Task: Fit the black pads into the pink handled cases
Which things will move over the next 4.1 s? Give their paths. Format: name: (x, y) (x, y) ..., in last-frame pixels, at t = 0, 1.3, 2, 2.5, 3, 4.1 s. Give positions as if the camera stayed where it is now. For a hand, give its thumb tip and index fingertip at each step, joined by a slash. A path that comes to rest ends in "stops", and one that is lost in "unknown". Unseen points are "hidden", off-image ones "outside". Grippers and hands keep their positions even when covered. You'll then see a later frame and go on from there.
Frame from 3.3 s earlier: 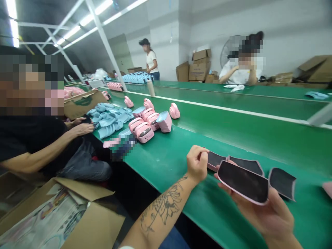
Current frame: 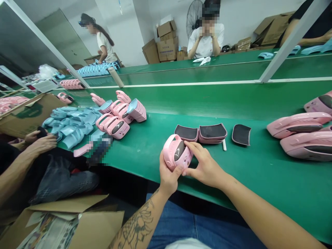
pink-edged black pad: (186, 159) (186, 162) (180, 167) (182, 166) (181, 166) (182, 163)
pink handled case: (177, 154) (175, 158) (178, 162) (182, 160) stops
left hand: (183, 165)/(171, 148) (182, 167)/(169, 151) (172, 157)/(170, 151) (177, 156)/(174, 152) (183, 155)/(175, 151) (179, 161)/(168, 147)
right hand: (181, 173)/(184, 142) (181, 173)/(185, 146) (181, 179)/(178, 151) (182, 175)/(179, 155) (183, 173)/(179, 154) (185, 174)/(179, 147)

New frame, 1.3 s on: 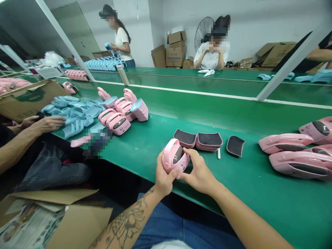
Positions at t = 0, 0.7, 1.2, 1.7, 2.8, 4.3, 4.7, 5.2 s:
pink-edged black pad: (183, 163) (177, 167) (179, 167) (178, 166) (180, 164) (164, 175) (165, 173) (167, 176)
pink handled case: (175, 157) (174, 161) (176, 160) (176, 157) (176, 159) (166, 165) stops
left hand: (179, 168)/(169, 151) (171, 157)/(170, 152) (176, 156)/(173, 153) (182, 156)/(174, 152) (178, 161)/(168, 147) (144, 150)/(160, 153) (147, 153)/(160, 154) (150, 157)/(163, 154)
right hand: (177, 174)/(184, 149) (177, 179)/(178, 152) (178, 175)/(179, 156) (179, 173)/(179, 155) (181, 175)/(179, 148) (170, 186)/(172, 157) (172, 180)/(175, 156) (173, 180)/(174, 160)

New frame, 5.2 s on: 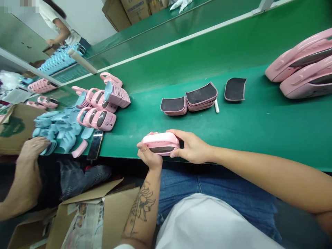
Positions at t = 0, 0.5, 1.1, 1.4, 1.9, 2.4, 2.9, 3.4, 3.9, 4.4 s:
pink handled case: (161, 144) (160, 143) (169, 138) (166, 143) (167, 144) (169, 148) (167, 157) (168, 152) (169, 149) (170, 149)
left hand: (137, 144)/(154, 134) (131, 139)/(153, 132) (156, 146)/(150, 126) (171, 154)/(163, 132) (172, 154)/(164, 133) (177, 161)/(165, 136) (174, 169)/(164, 144) (177, 170)/(166, 139) (177, 164)/(168, 138) (179, 162)/(169, 138)
right hand: (170, 155)/(165, 135) (168, 160)/(164, 130) (173, 150)/(170, 122) (172, 153)/(165, 128) (173, 151)/(166, 132) (175, 155)/(171, 131) (171, 164)/(169, 137) (173, 164)/(167, 135) (174, 161)/(167, 134) (171, 158)/(167, 134)

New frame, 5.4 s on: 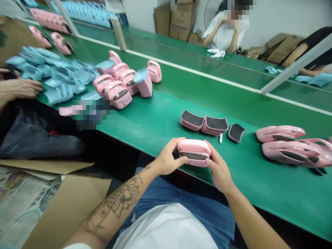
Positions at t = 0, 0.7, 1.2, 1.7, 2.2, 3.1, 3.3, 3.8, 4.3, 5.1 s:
pink-edged black pad: (195, 163) (187, 166) (181, 163) (174, 162) (179, 162) (189, 163) (191, 167) (192, 174) (189, 165) (200, 157)
pink handled case: (194, 152) (187, 156) (180, 152) (175, 151) (183, 154) (196, 154) (198, 156) (199, 160) (198, 158) (202, 156)
left hand: (188, 160)/(186, 140) (173, 147)/(184, 148) (159, 137)/(177, 142) (153, 136)/(173, 143) (163, 141)/(179, 146) (184, 159)/(183, 142) (184, 162)/(184, 145) (184, 161)/(187, 153) (180, 150)/(190, 153) (181, 152)/(186, 154)
right hand: (207, 157)/(203, 143) (206, 146)/(189, 148) (203, 148)/(188, 144) (178, 166)/(184, 144) (181, 169)/(186, 148) (197, 168)/(200, 147) (195, 174)/(203, 150) (192, 188)/(209, 156) (192, 182)/(209, 153) (212, 168)/(202, 152)

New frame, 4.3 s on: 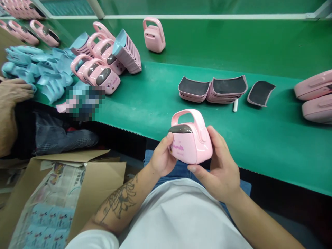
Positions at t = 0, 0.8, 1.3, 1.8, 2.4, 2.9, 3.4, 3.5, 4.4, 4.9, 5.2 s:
pink-edged black pad: (182, 147) (197, 135) (210, 163) hidden (277, 20) outside stops
pink handled case: (190, 138) (196, 134) (206, 147) hidden (295, 8) outside stops
pink-edged black pad: (194, 86) (194, 86) (194, 86) (194, 86) (194, 86) (194, 86) (194, 86) (194, 86) (194, 86) (190, 83) (188, 77)
left hand: (172, 130)/(188, 131) (173, 132)/(183, 133) (192, 161)/(191, 130) (215, 136)/(220, 102) (182, 74)/(183, 70) (179, 78)/(180, 76) (177, 80)/(178, 81) (177, 78)/(178, 78) (177, 77)/(179, 81) (176, 73)/(178, 77) (170, 66)/(171, 69)
right hand: (188, 165)/(209, 128) (215, 147)/(204, 128) (222, 152)/(209, 131) (225, 143)/(227, 115) (286, 29)/(294, 30) (269, 48)/(284, 32) (222, 92)/(219, 84) (219, 93)/(216, 88) (210, 103)/(207, 98) (211, 101)/(206, 97) (209, 99)/(207, 90)

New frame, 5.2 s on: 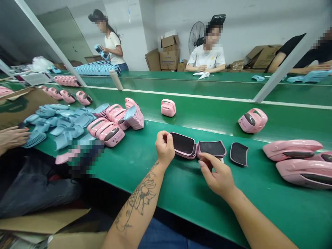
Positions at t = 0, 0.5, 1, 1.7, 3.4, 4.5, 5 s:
pink-edged black pad: (182, 143) (194, 155) (203, 158) (201, 159) (199, 168) (173, 180) (173, 181)
pink handled case: (168, 108) (168, 108) (168, 108) (168, 108) (172, 108) (162, 180) (163, 179)
left hand: (169, 135)/(170, 136) (185, 145)/(184, 144) (189, 151)/(189, 149) (196, 157)/(189, 148) (175, 107)/(165, 106) (168, 196)/(157, 162) (168, 195)/(157, 161)
right hand: (201, 163)/(198, 155) (203, 165)/(192, 153) (215, 162)/(196, 150) (213, 167)/(198, 149) (215, 165)/(192, 157) (170, 192)/(176, 160) (168, 195)/(175, 160)

